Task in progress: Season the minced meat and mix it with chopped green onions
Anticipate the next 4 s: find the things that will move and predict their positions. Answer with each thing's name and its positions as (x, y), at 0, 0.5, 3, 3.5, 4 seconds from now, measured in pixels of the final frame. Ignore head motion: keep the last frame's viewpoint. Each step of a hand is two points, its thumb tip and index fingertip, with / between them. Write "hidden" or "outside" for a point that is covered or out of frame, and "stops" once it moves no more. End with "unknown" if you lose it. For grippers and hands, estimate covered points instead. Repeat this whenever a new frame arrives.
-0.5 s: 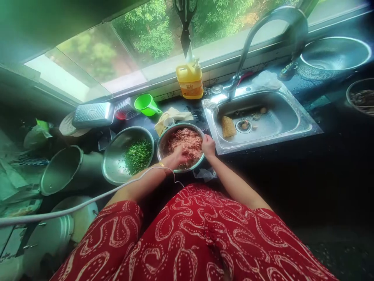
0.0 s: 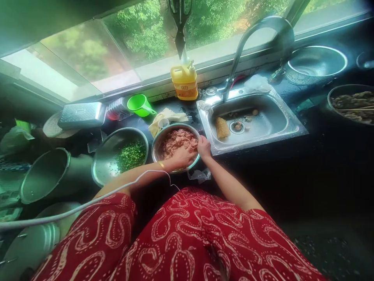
left hand: (194, 161)/(197, 156) (176, 160)/(175, 161) unknown
right hand: (201, 138)/(197, 141) (202, 137)/(200, 143) (199, 130)/(195, 133) stops

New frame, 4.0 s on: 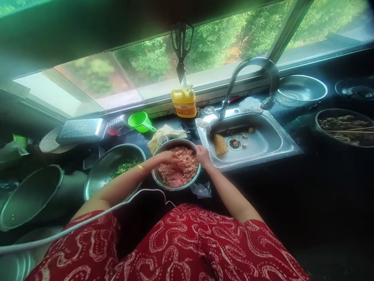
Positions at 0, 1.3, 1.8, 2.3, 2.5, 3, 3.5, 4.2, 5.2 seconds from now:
left hand: (180, 163)/(178, 163) (186, 151)/(182, 151) (175, 175)/(179, 171) (173, 173)/(174, 172) (180, 158)/(178, 158) (192, 142)/(195, 141) (180, 151)/(184, 146) (188, 152)/(191, 150) unknown

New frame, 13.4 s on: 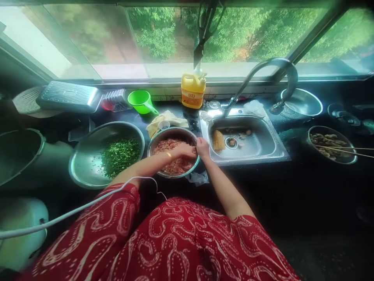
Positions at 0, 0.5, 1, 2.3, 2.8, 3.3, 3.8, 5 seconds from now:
left hand: (193, 156)/(191, 157) (170, 158)/(169, 158) unknown
right hand: (199, 139)/(195, 142) (197, 142)/(193, 144) (197, 141)/(193, 143) (213, 170)/(211, 170) (213, 187)/(211, 187) (210, 200)/(209, 200) (216, 204)/(216, 203) (219, 202)/(218, 202)

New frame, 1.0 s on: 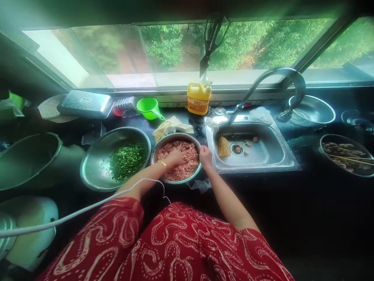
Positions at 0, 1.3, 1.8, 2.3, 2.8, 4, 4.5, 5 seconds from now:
right hand: (202, 146)/(198, 148) (218, 176)/(216, 176) (218, 194)/(215, 193) (215, 208)/(214, 208) (221, 212)/(220, 211) (224, 210)/(223, 210) (224, 210)/(224, 211) (224, 212)/(223, 214)

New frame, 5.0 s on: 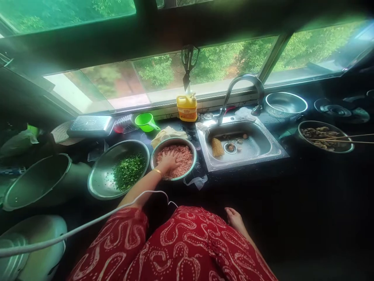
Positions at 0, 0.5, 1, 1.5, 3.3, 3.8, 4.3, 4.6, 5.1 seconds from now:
left hand: (182, 163)/(180, 153) (155, 147)/(157, 151) (121, 152)/(140, 148) (155, 157)/(157, 158) unknown
right hand: (224, 207)/(224, 209) (224, 208)/(224, 210) (223, 225)/(223, 230) (248, 256)/(246, 258) outside unknown

